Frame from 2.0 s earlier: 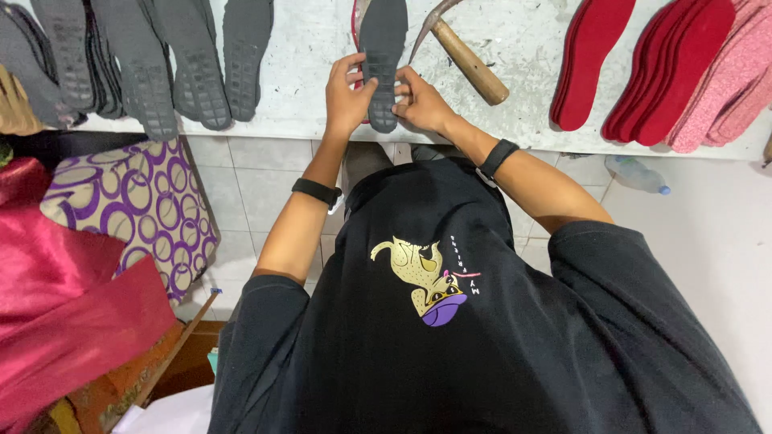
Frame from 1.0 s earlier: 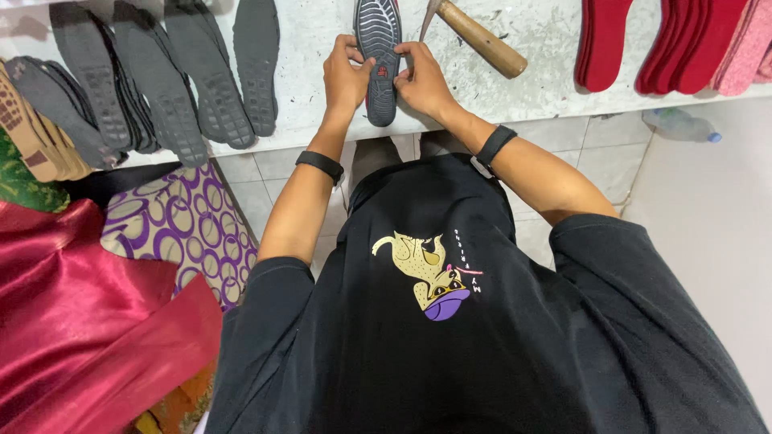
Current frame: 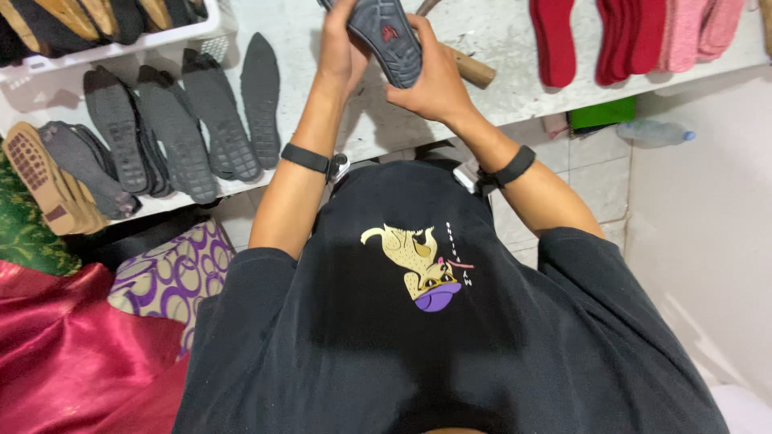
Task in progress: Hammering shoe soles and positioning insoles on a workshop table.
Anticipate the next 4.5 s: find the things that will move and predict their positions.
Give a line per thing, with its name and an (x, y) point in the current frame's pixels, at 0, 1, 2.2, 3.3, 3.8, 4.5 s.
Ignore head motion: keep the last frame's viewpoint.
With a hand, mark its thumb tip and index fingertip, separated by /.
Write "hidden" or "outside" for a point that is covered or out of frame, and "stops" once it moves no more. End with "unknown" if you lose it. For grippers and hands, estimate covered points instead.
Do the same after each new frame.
red shoe with black ribbed sole: (384, 29) outside (361, 28) (441, 16) (407, 8) (320, 37)
hammer with wooden handle: (468, 66) (468, 66) (457, 56) (497, 23) (459, 20) (381, 14)
left hand: outside outside outside outside (423, 16)/outside (340, 62)/outside
right hand: (389, 86)/(403, 18) (479, 36)/(469, 30) (420, 100)/(436, 73) (501, 70)/(507, 38) (456, 59)/(462, 36) (355, 57)/(367, 35)

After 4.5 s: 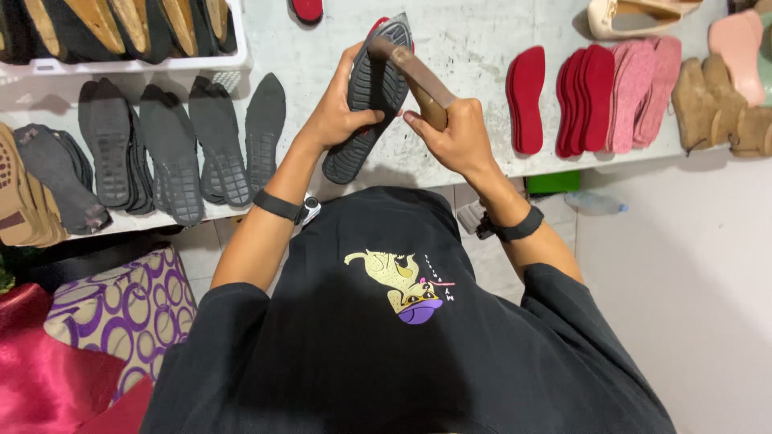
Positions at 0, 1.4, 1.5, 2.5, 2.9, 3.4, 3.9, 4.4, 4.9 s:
red shoe with black ribbed sole: (370, 96) (382, 84) (383, 83) (394, 100) (397, 93) (405, 88) (403, 93) (409, 90) (414, 87)
hammer with wooden handle: (423, 87) (472, 89) (464, 90) (456, 73) (471, 63) (474, 89) (454, 105) (456, 106) (465, 116)
left hand: (383, 119)/(374, 45) (396, 85)/(381, 32) (397, 85)/(381, 33) (407, 111)/(407, 70) (409, 107)/(411, 68) (425, 93)/(411, 40) (426, 92)/(408, 44) (422, 100)/(409, 35) (429, 108)/(414, 32)
right hand: (407, 116)/(418, 101) (445, 115)/(457, 99) (444, 119)/(455, 99) (438, 106)/(445, 89) (446, 100)/(457, 89) (452, 120)/(461, 108) (449, 131)/(457, 127) (447, 131)/(458, 125) (455, 139)/(463, 130)

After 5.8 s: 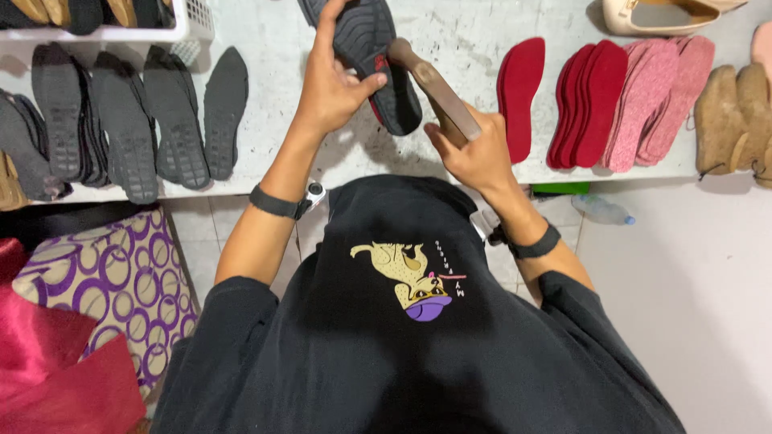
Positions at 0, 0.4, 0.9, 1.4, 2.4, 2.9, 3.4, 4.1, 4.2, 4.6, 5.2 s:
red shoe with black ribbed sole: (372, 51) (371, 43) (363, 31) (342, 24) (349, 26) (354, 73) (352, 90) (350, 101) (354, 80) (353, 94) (349, 91)
hammer with wooden handle: (442, 99) (418, 110) (423, 126) (444, 127) (423, 137) (433, 99) (429, 72) (397, 95) (408, 66) (402, 88) (433, 55)
left hand: (386, 80)/(350, 0) (366, 49)/outside (350, 32)/outside (345, 32)/outside (347, 44)/outside (360, 89)/(337, 2) (358, 107)/(359, 76) (358, 110)/(359, 80) (358, 113)/(360, 86) (357, 111)/(361, 84) (349, 108)/(356, 84)
right hand: (427, 132)/(439, 124) (420, 136)/(431, 129) (428, 150)/(439, 147) (433, 154)/(440, 136) (421, 169)/(434, 159) (414, 128)/(427, 104) (405, 101)/(417, 58) (390, 118)/(398, 91) (393, 110)/(403, 84) (392, 116)/(404, 101) (411, 88)/(431, 61)

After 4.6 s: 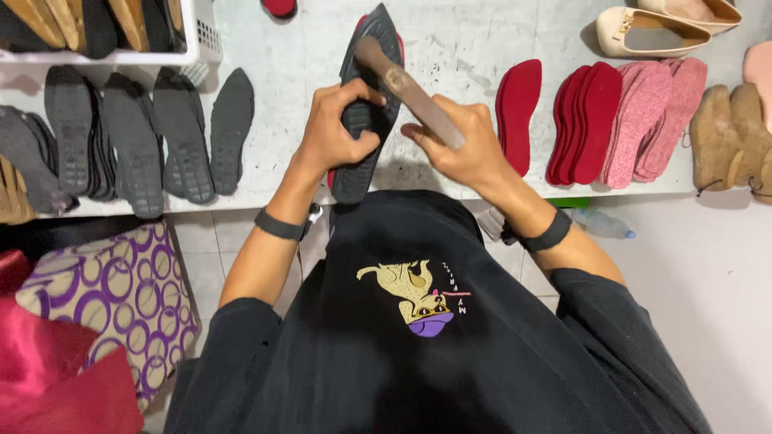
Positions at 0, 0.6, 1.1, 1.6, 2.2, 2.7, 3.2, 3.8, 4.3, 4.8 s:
red shoe with black ribbed sole: (365, 106) (362, 104) (361, 101) (365, 103) (370, 103) (366, 103) (367, 102) (365, 115) (381, 102) (375, 98)
hammer with wooden handle: (415, 99) (445, 66) (437, 116) (452, 101) (439, 69) (435, 96) (437, 112) (457, 76) (422, 116) (426, 113)
left hand: (370, 122)/(373, 96) (362, 120)/(369, 96) (364, 116)/(369, 92) (369, 116)/(374, 92) (371, 129)/(378, 105) (370, 125)/(375, 101) (365, 118)/(368, 96) (365, 132)/(369, 110) (389, 113)/(374, 72) (392, 122)/(355, 52)
right hand: (406, 127)/(417, 111) (424, 98)/(443, 72) (436, 143)/(445, 127) (434, 129)/(447, 111) (418, 109)/(431, 85) (423, 129)/(429, 108) (433, 147)/(443, 139) (419, 106)/(435, 84) (423, 144)/(430, 133) (427, 141)/(444, 137)

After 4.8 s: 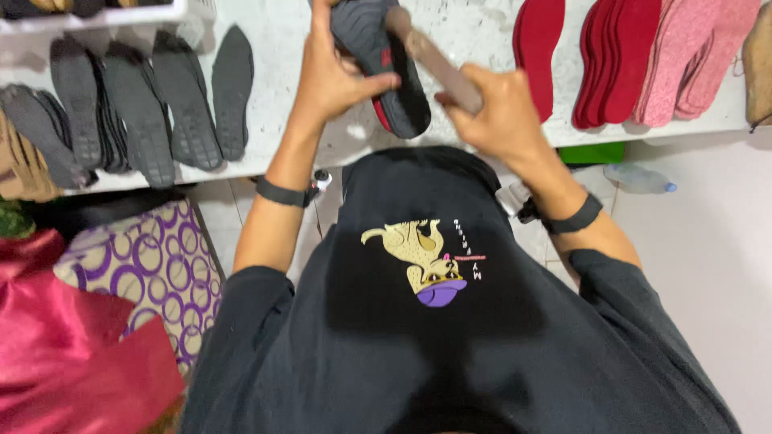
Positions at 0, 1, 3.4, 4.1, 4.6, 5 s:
red shoe with black ribbed sole: (382, 53) (379, 45) hidden (359, 68) (353, 57) (348, 91)
hammer with wooden handle: (439, 68) (430, 117) (403, 133) (401, 128) (414, 153) (416, 142)
left hand: (401, 81)/outside (367, 29)/outside unknown
right hand: (440, 99)/(459, 95) (437, 127)/(444, 122) (409, 156)/(420, 155) (405, 157)/(421, 156) (417, 172)/(430, 171) (410, 171)/(423, 163)

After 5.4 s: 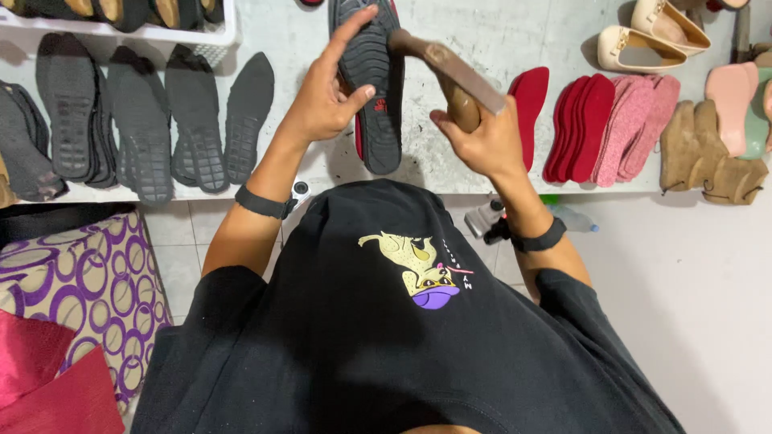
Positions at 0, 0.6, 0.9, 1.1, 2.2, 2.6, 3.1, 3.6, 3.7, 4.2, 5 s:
red shoe with black ribbed sole: (372, 80) (390, 78) (389, 74) (385, 71) (380, 68) (381, 64) (374, 46) (387, 50) (381, 48) (390, 45) (418, 79)
hammer with wooden handle: (454, 80) (454, 51) (426, 65) (430, 63) (434, 82) (421, 86) (410, 101) (430, 103) (442, 96) (453, 84) (488, 116)
left hand: (373, 92)/(367, 16) (389, 96)/(396, 69) (392, 94)/(393, 66) (385, 91)/(385, 65) (369, 67)/(338, 5) (373, 63)/(344, 4) (367, 41)/outside (355, 22)/(350, 32) (348, 17)/(344, 24) (385, 37)/outside (407, 64)/(370, 27)
right hand: (433, 117)/(449, 102) (423, 81)/(439, 65) (427, 92)/(437, 84) (427, 97)/(434, 88) (427, 108)/(434, 102) (420, 111)/(434, 115) (425, 133)/(429, 130) (429, 134)/(440, 132) (436, 126)/(445, 120) (439, 105)/(450, 102) (495, 137)/(498, 133)

